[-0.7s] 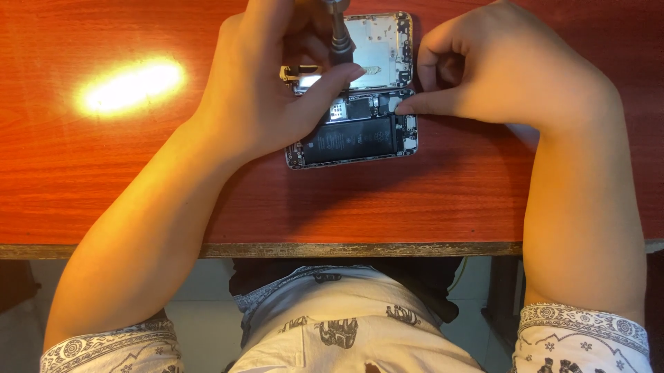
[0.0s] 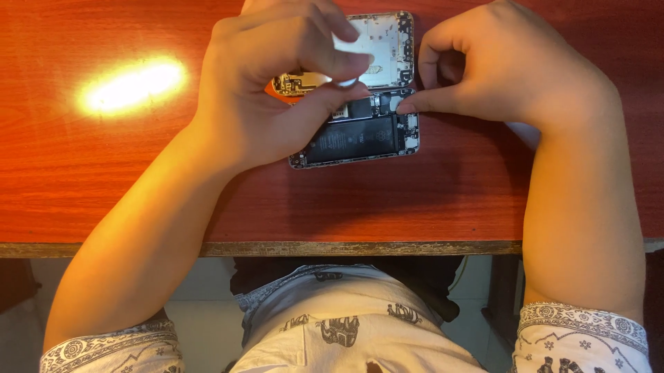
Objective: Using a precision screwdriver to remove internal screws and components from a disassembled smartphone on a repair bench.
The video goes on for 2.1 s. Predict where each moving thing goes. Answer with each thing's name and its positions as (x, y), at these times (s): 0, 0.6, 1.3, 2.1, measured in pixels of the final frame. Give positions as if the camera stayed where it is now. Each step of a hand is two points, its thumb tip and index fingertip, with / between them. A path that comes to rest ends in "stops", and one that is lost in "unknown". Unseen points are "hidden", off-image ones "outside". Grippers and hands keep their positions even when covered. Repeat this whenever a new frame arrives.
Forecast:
silver precision screwdriver: (345, 79) (352, 78) (344, 30) outside
left hand: (371, 82)/(347, 79) (365, 76)/(355, 79) (366, 60)/outside unknown
right hand: (405, 113)/(445, 96) (408, 110)/(445, 96) (366, 96)/(378, 93) (371, 39)/(381, 35)

